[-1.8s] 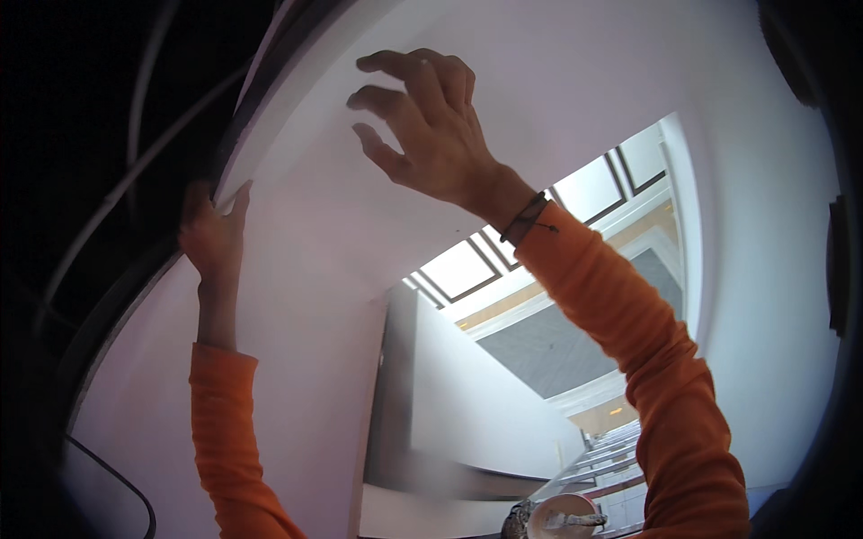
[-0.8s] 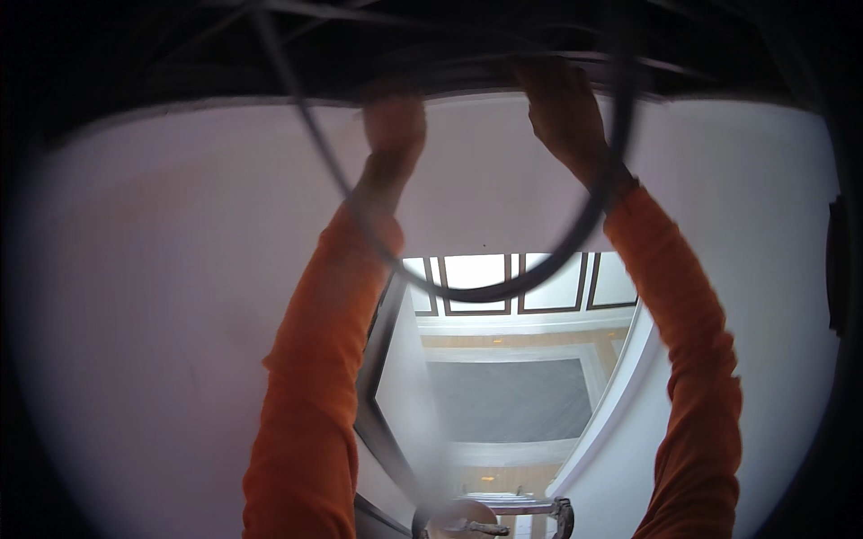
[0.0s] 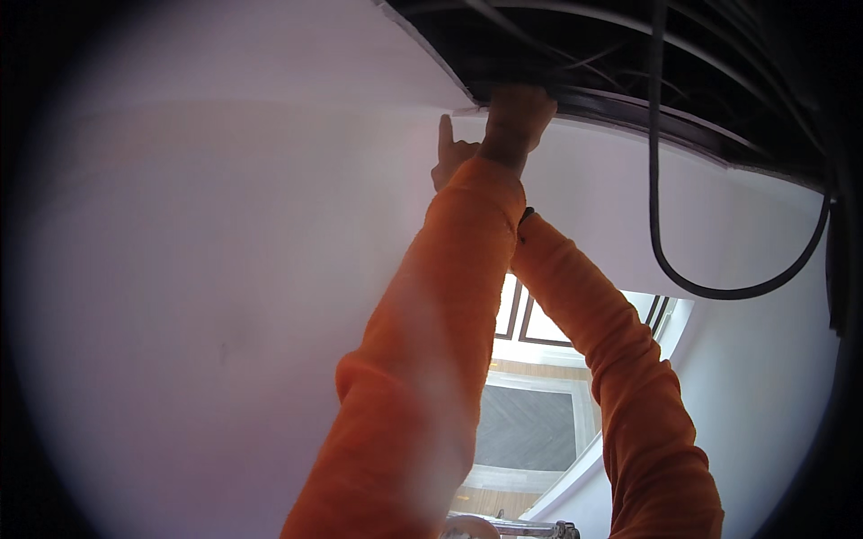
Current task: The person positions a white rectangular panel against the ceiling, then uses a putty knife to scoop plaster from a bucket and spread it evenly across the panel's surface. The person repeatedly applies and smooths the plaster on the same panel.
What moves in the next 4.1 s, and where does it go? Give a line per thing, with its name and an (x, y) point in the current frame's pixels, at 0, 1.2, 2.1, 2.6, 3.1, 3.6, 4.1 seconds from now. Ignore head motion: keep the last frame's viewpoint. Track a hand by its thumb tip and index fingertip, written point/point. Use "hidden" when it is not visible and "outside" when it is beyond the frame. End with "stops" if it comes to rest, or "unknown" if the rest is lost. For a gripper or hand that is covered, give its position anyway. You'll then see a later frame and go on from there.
left hand: (529, 116)/(530, 115) (522, 110)/(524, 99) (535, 109)/(530, 99) (536, 104)/(532, 94) (525, 104)/(528, 91) (515, 102)/(519, 92) (510, 104)/(509, 106)
right hand: (454, 154)/(442, 127) (458, 179)/(453, 126) (435, 169)/(444, 124) (423, 154)/(435, 118) (416, 180)/(434, 128) (436, 169)/(429, 134) (557, 204)/(565, 175)

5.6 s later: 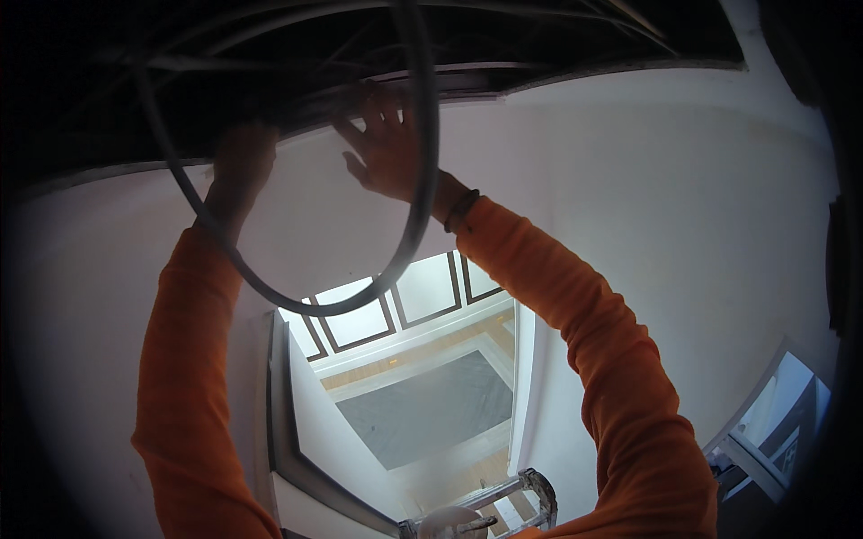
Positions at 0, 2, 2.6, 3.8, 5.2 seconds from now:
putty knife: (472, 526) hidden (456, 534) hidden (460, 527)
left hand: (266, 146)/(262, 145) (243, 144)/(232, 123) (291, 153)/(254, 131) (399, 87)/(390, 67) (316, 59)/(295, 51)
right hand: (352, 156)/(335, 116) (480, 485)/(479, 462) (462, 536)/(459, 497) (468, 534)/(459, 509) (463, 532)/(456, 507)

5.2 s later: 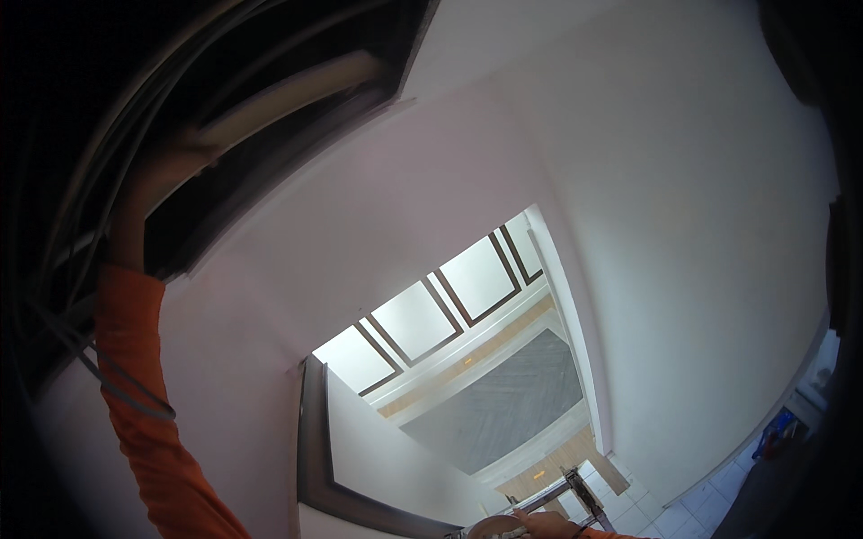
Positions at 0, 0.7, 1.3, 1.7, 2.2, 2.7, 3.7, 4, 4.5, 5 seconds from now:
long white plasterboard strip: (222, 132) (215, 149) (200, 173) (286, 268) (475, 386) (467, 432) (465, 505) (467, 508) (470, 509) (460, 508)
putty knife: (514, 532) (507, 536) (510, 536) outside outside (509, 535) (514, 533) (517, 536) outside outside
left hand: (219, 147)/(206, 145) (203, 170)/(191, 175) (192, 188)/(183, 170) (222, 294)/(242, 259) (434, 403)/(445, 373) (474, 432)/(484, 422) (460, 487)/(477, 493) (463, 490)/(479, 494) (464, 490)/(479, 492) (453, 488)/(470, 490)
right hand: (521, 536)/(514, 510) outside/(517, 512) outside/(519, 514) outside/(503, 518) outside/(503, 534) outside/(519, 528) (533, 529)/(520, 529) (534, 531)/(525, 532) (532, 536)/(522, 538) outside

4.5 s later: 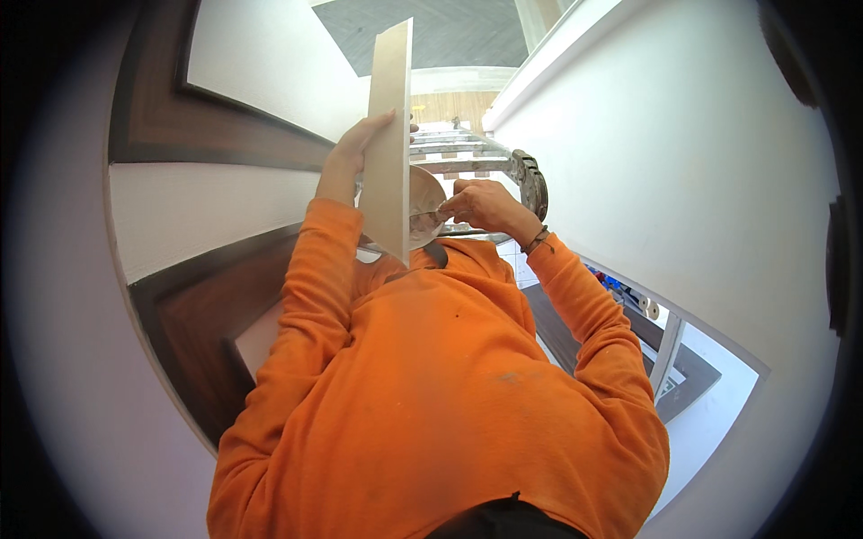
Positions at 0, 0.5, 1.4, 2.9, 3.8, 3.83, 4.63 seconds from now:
long white plasterboard strip: (388, 140) (380, 136) (343, 71) (452, 74) (446, 94) (445, 93) (396, 71)
putty knife: (436, 217) (435, 220) (468, 219) outside outside outside (469, 80)
left hand: (393, 110)/(406, 118) (382, 102)/(399, 112) (285, 51)/(364, 56) (368, 70)/(483, 45) (368, 97)/(506, 61) (366, 98)/(503, 60) (304, 63)/(426, 4)
right hand: (457, 217)/(445, 213) (449, 230)/(447, 216) (488, 243)/(483, 226) (516, 8)/outside outside (524, 2)/outside (537, 118)/(504, 85)

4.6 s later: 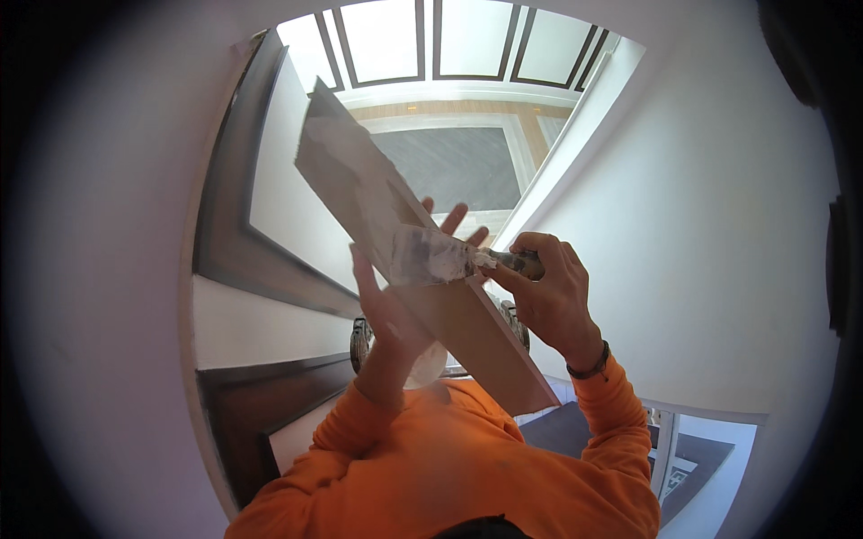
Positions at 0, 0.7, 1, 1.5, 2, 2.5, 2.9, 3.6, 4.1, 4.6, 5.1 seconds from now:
long white plasterboard strip: (411, 256) (405, 246) (409, 243) (431, 267) (432, 237) (435, 237) (433, 241) (397, 248) (401, 258) (408, 253) (389, 238)
putty knife: (461, 259) (524, 324) (558, 342) (523, 346) (440, 350) (432, 355) (427, 364) (413, 340) (523, 279) (451, 203) (473, 284)
left hand: (350, 242)/(432, 202) (327, 196)/(394, 159) (341, 180)/(406, 153) (370, 176)/(442, 157) (348, 130)/(415, 108) (346, 153)/(408, 124) (348, 163)/(412, 138) (320, 171)/(390, 145) (329, 190)/(410, 164) (347, 198)/(421, 172) (318, 193)/(391, 158)
right hand: (510, 282)/(484, 263) (560, 339)/(543, 326) (583, 359)/(573, 336) (558, 345)/(537, 335) (472, 360)/(469, 345) (444, 355)/(442, 339) (436, 371)/(433, 359) (466, 359)/(461, 347) (544, 308)/(537, 283) (491, 221)/(480, 205) (517, 296)/(498, 288)

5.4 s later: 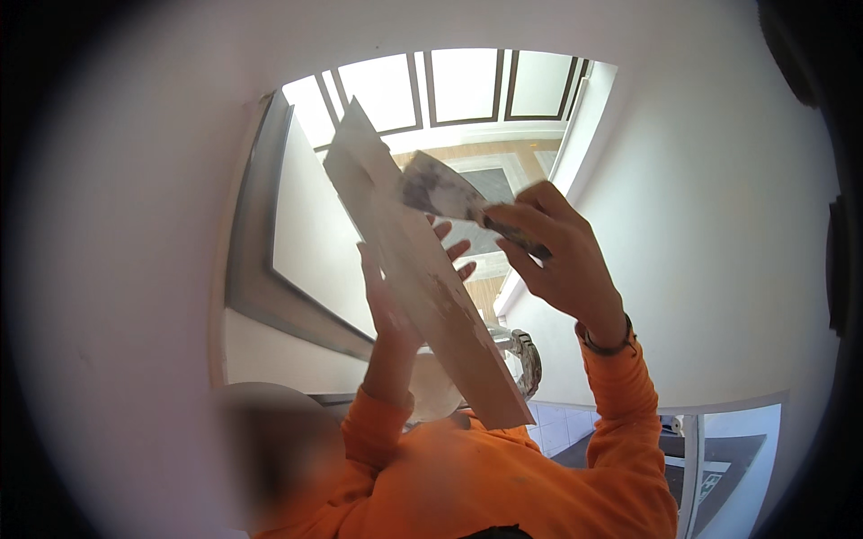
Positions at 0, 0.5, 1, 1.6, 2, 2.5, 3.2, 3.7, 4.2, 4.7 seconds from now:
long white plasterboard strip: (418, 269) (404, 266) (373, 247) (385, 234) (438, 272) (390, 278) (404, 275) (417, 276) (413, 278) (381, 295)
putty knife: (462, 202) (420, 212) (457, 291) (545, 365) (510, 343) (530, 356) (479, 382) (454, 392) (454, 401) (480, 376)
left hand: (357, 248)/(422, 220) (345, 247)/(397, 214) (297, 222)/(345, 175) (284, 176)/(326, 132) (375, 170)/(420, 142) (312, 171)/(354, 136) (307, 186)/(353, 151) (317, 185)/(367, 154) (315, 198)/(364, 165) (300, 217)/(354, 184)
right hand: (506, 246)/(492, 220) (460, 252)/(442, 227) (496, 332)/(481, 310) (573, 397)/(564, 367) (542, 357)/(533, 336) (559, 373)/(546, 353) (483, 374)/(483, 372) (481, 377)/(478, 369) (474, 389)/(469, 383) (493, 377)/(483, 373)

